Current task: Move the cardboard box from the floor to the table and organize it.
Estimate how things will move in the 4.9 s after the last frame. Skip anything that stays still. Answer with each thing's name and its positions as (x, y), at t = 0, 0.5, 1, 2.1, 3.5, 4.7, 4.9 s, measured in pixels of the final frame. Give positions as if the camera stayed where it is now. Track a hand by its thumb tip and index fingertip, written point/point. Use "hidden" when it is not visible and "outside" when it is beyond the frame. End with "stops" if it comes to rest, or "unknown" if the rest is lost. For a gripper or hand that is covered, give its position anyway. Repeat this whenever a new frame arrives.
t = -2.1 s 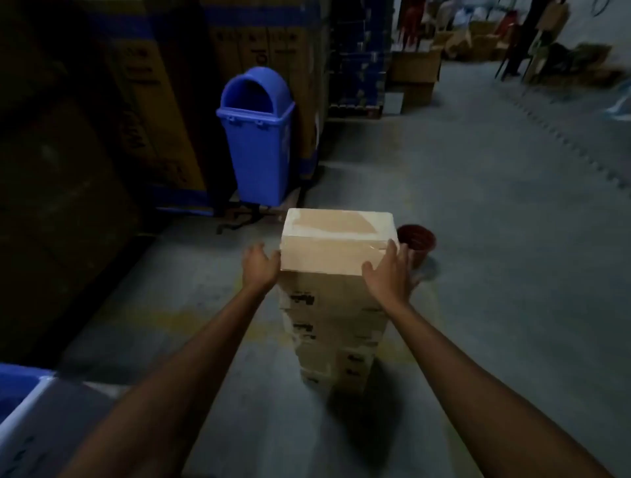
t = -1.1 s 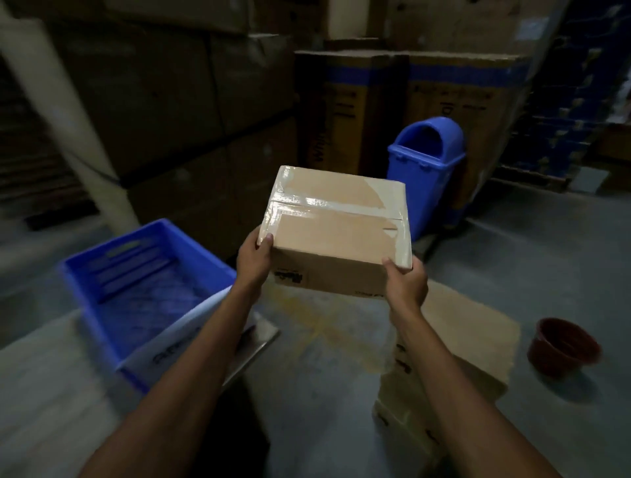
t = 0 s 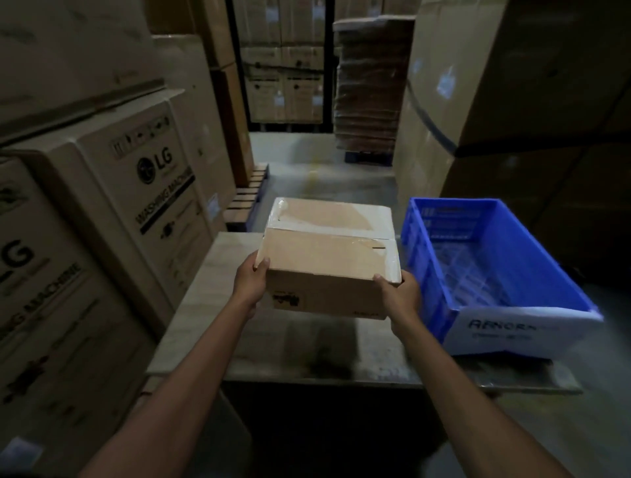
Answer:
small taped cardboard box: (328, 256) (310, 255) (293, 252) stops
left hand: (265, 257)/(267, 251) (261, 269)/(261, 265) (253, 270)/(246, 261) (285, 259)/(284, 246) (286, 252)/(283, 235) (285, 270)/(277, 246) (281, 276)/(273, 247)
right hand: (377, 275)/(390, 272) (347, 275)/(363, 274) (330, 276)/(345, 271) (295, 263)/(307, 248) (297, 252)/(314, 233) (285, 271)/(306, 252) (288, 274)/(315, 255)

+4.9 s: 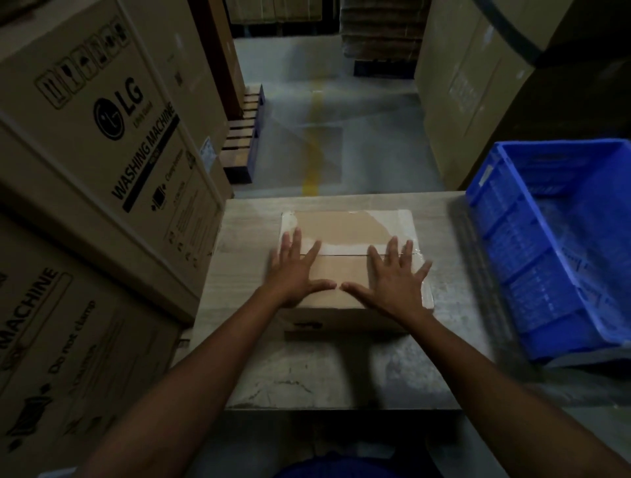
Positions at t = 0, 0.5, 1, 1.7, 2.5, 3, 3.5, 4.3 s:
small taped cardboard box: (350, 269) (348, 256) (345, 229) (343, 237) (343, 237) (343, 237) (343, 237) (344, 254)
left hand: (334, 282)/(315, 237) (295, 219)/(282, 227) (267, 196)/(271, 221) (334, 242)/(332, 230) (342, 223)/(332, 193) (327, 213)/(309, 181) (324, 205)/(296, 175) (301, 206)/(281, 198)
right hand: (345, 282)/(374, 246) (392, 231)/(429, 227) (390, 231)/(421, 227) (344, 246)/(350, 229) (357, 219)/(366, 203) (358, 217)/(369, 200) (359, 212)/(386, 179) (380, 210)/(418, 187)

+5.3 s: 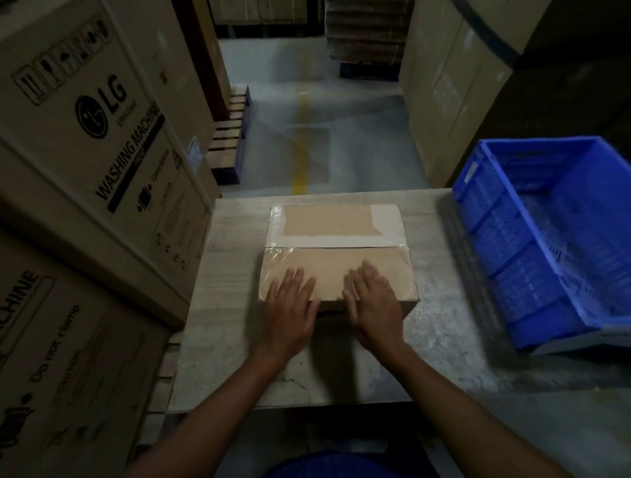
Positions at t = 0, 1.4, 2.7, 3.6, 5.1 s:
small taped cardboard box: (337, 256) (337, 256) (337, 256) (338, 264) (344, 240)
left hand: (316, 299)/(312, 282) (323, 237)/(310, 207) (319, 271)/(324, 262) (296, 247)/(260, 231) (333, 238)/(318, 213)
right hand: (349, 289)/(354, 274) (322, 262)/(333, 226) (334, 274)/(345, 257) (372, 261)/(407, 242) (345, 238)/(354, 211)

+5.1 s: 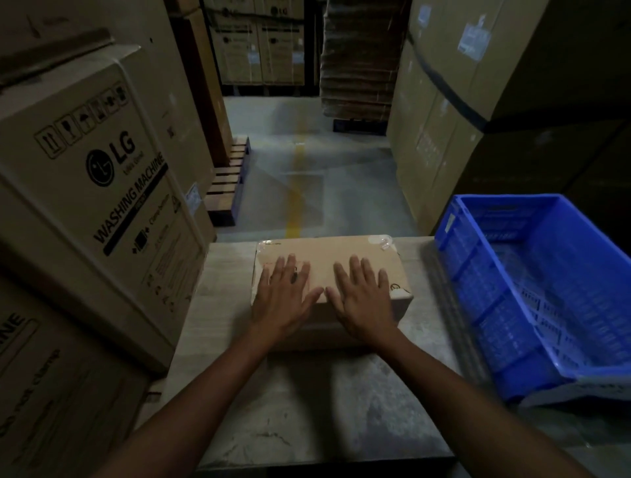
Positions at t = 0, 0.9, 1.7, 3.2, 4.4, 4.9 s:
small taped cardboard box: (330, 289) (330, 289) (326, 297) (322, 305) (330, 289) (307, 283)
left hand: (318, 286)/(306, 261) (298, 265)/(288, 246) (266, 262)/(257, 259) (313, 310)/(304, 283) (293, 281)/(281, 270) (277, 254)/(284, 245)
right hand: (329, 286)/(339, 260) (340, 264)/(346, 244) (374, 263)/(398, 247) (317, 314)/(325, 284) (352, 265)/(366, 238) (336, 266)/(355, 247)

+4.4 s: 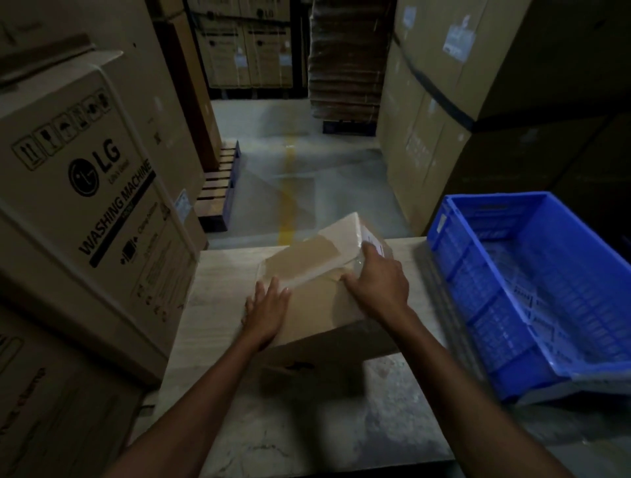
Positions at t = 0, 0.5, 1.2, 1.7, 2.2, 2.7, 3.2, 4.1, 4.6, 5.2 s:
small taped cardboard box: (323, 296) (300, 292) (314, 289) (314, 289) (314, 289) (316, 289) (318, 293) (327, 324) (322, 313) (322, 287)
left hand: (287, 289)/(274, 277) (268, 263)/(276, 253) (307, 316)/(306, 301) (310, 284)/(308, 266) (313, 237)/(313, 225) (287, 225)/(283, 240) (244, 234)/(273, 248) (277, 262)/(298, 284) (271, 235)/(293, 245) (277, 264)/(279, 263)
right hand: (345, 271)/(358, 243) (329, 273)/(347, 253) (330, 301)/(332, 286) (314, 287)/(323, 267) (317, 245)/(325, 240) (342, 240)/(358, 236) (385, 246)/(357, 255) (369, 261)/(341, 285) (378, 241)/(345, 260) (370, 256)/(358, 262)

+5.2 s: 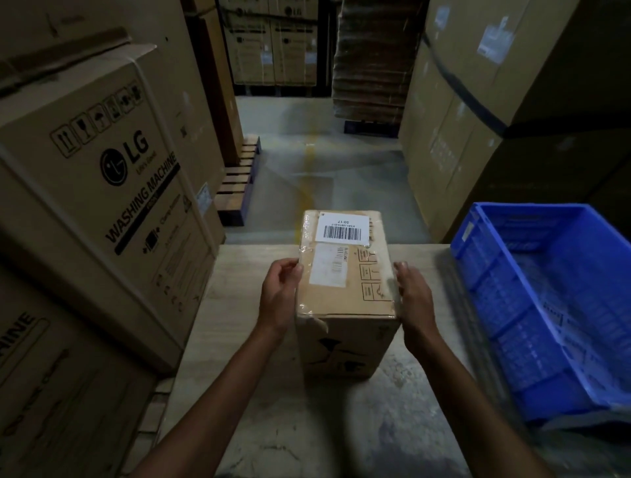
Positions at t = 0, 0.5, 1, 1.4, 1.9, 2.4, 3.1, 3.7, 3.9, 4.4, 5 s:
small taped cardboard box: (345, 291) (346, 292) (346, 292) (346, 292) (354, 295) (339, 274) (474, 193) outside outside (607, 221) (585, 224)
left hand: (300, 264)/(301, 263) (338, 287)/(333, 281) (346, 239)/(340, 238) (338, 232)/(336, 230) (355, 275)/(331, 250) (281, 223)/(273, 226) (419, 144)/(409, 136) outside (626, 154)/outside (570, 197)/(558, 180) (579, 216)/(560, 194)
right hand: (397, 262)/(383, 268) (354, 286)/(363, 280) (349, 249)/(355, 244) (345, 245)/(349, 234) (355, 236)/(368, 216) (379, 242)/(402, 232) (554, 162)/(543, 169) outside outside outside (615, 230)/(611, 195)

